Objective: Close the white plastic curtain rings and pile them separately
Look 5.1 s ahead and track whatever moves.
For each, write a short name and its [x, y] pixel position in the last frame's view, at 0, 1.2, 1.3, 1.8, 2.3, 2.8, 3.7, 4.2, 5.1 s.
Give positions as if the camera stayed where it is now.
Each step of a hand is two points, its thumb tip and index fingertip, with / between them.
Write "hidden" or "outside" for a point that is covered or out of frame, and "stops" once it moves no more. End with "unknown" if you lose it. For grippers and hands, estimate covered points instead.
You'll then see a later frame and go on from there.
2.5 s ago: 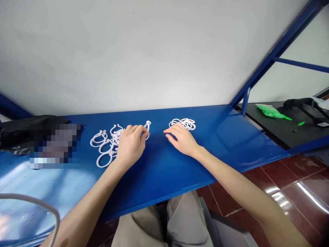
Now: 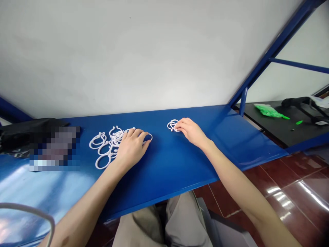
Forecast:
white plastic curtain ring: [148, 138] [158, 140] [158, 139] [158, 145] [169, 134] [180, 130] hidden hidden hidden
white plastic curtain ring: [130, 132] [130, 132] [130, 132] [130, 132] hidden hidden [161, 138] [158, 141] [160, 144]
left hand: [150, 139]/[149, 134] [160, 139]/[159, 137] [158, 137]/[156, 131] [153, 142]/[156, 145] [151, 136]/[151, 131] [138, 135]/[136, 131] [155, 139]/[154, 141] [156, 137]/[154, 138] [156, 140]/[157, 143]
right hand: [178, 128]/[174, 130] [161, 142]/[160, 141] [162, 140]/[161, 136] [161, 143]/[161, 145] [170, 132]/[169, 131] [181, 127]/[181, 129] [164, 143]/[159, 134] [162, 140]/[164, 140] [161, 141]/[162, 144]

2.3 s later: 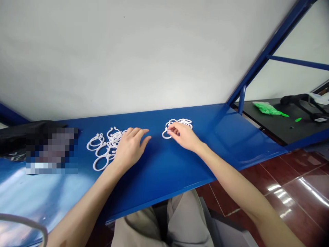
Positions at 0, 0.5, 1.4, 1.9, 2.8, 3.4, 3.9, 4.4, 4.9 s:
white plastic curtain ring: [167, 134] [179, 130] hidden hidden hidden hidden hidden hidden hidden
white plastic curtain ring: hidden hidden [159, 138] [156, 141] [158, 145] [178, 126] [186, 127] [187, 128] hidden
white plastic curtain ring: hidden hidden hidden hidden hidden hidden hidden [117, 128] [157, 138]
left hand: [149, 136]/[149, 132] [136, 136]/[135, 131] [153, 140]/[152, 141] [153, 137]/[152, 139] [154, 140]/[155, 143] [139, 132]/[139, 130] [119, 132]/[122, 131] [119, 125]/[121, 118] [157, 145]/[159, 142]
right hand: [168, 132]/[168, 131] [180, 127]/[180, 128] [162, 143]/[157, 134] [160, 140]/[162, 140] [159, 141]/[160, 144] [177, 125]/[171, 125] [189, 125]/[185, 124] [190, 125]/[185, 123] [159, 141]/[158, 141]

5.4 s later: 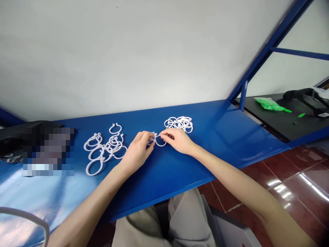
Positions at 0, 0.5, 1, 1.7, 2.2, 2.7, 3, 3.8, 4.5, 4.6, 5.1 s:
white plastic curtain ring: [160, 140] [161, 137] [158, 144] [195, 123] [192, 126] [192, 126] [192, 126] [192, 126] [192, 126] [192, 126] hidden
white plastic curtain ring: hidden hidden hidden [137, 145] [139, 146] [156, 145] [157, 141] [161, 149] [162, 149] [164, 147] [188, 128]
left hand: [152, 142]/[154, 139] [155, 139]/[155, 141] [152, 140]/[154, 144] [136, 139]/[135, 131] [137, 141]/[139, 138] [152, 140]/[153, 135] [155, 137]/[152, 135] [160, 141]/[158, 145] [162, 144]/[159, 147] [160, 143]/[160, 146] [137, 131]/[135, 127]
right hand: [161, 136]/[159, 138] [162, 133]/[159, 132] [158, 143]/[156, 145] [196, 121]/[193, 120] [195, 122]/[192, 122] [165, 136]/[164, 131] [161, 140]/[158, 137] [160, 143]/[160, 146] [162, 142]/[161, 145] [162, 142]/[161, 144] [183, 124]/[180, 125]

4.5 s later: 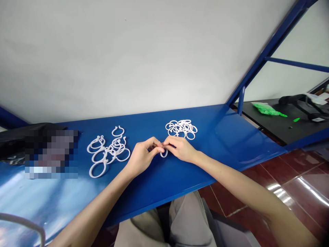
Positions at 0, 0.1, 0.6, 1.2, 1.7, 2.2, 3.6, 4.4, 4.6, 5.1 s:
white plastic curtain ring: [164, 151] [166, 149] [189, 131] [191, 133] [190, 137] stops
white plastic curtain ring: hidden hidden hidden hidden [133, 139] [152, 143] [166, 144] [173, 135] [195, 124] [196, 130]
white plastic curtain ring: hidden hidden hidden hidden [131, 143] [149, 151] hidden hidden [146, 143] [144, 142]
white plastic curtain ring: hidden hidden hidden hidden [129, 143] [147, 152] [146, 144] [143, 142] [142, 142] [141, 145]
white plastic curtain ring: [123, 154] [123, 154] [123, 154] [123, 154] [131, 154] [140, 158] [146, 168] stops
left hand: [164, 146]/[162, 149] [163, 146]/[162, 148] [139, 134]/[138, 129] [128, 135]/[127, 133] [134, 129]/[130, 128] [153, 139]/[150, 135] [153, 141]/[154, 137] [156, 141]/[158, 139] [142, 141]/[146, 133] [140, 139]/[141, 137]
right hand: [164, 144]/[163, 147] [165, 144]/[163, 146] [185, 126]/[181, 128] [189, 129]/[189, 130] [189, 126]/[189, 127] [160, 152]/[159, 143] [166, 140]/[164, 140] [174, 131]/[171, 132] [197, 120]/[195, 121] [196, 128]/[194, 129]

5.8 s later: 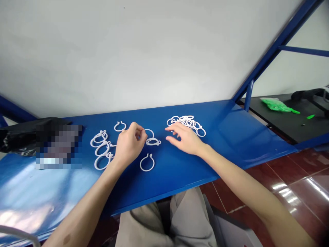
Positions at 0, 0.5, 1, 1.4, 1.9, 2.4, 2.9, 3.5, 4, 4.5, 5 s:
white plastic curtain ring: [153, 142] [157, 141] [164, 131] [162, 138] [161, 142] [160, 141] [202, 119] [201, 123] [197, 124] [197, 124] hidden
white plastic curtain ring: [148, 135] [155, 139] [148, 141] hidden hidden hidden [147, 142] [148, 138] [156, 143] [159, 141] [178, 126]
left hand: [143, 132]/[142, 133] [153, 135]/[150, 137] [156, 136]/[155, 135] [156, 140]/[159, 138] [156, 137]/[156, 134] [154, 137]/[156, 137] [146, 138]/[148, 134] [145, 134]/[145, 134] [161, 139]/[158, 134] [158, 135]/[157, 133] [161, 139]/[159, 130]
right hand: [167, 138]/[165, 131] [161, 144]/[163, 142] [165, 137]/[164, 125] [163, 139]/[164, 136] [162, 141]/[161, 142] [161, 142]/[160, 145] [203, 115]/[202, 114] [203, 117]/[203, 119] [162, 146]/[162, 144] [163, 141]/[160, 139] [179, 123]/[176, 123]

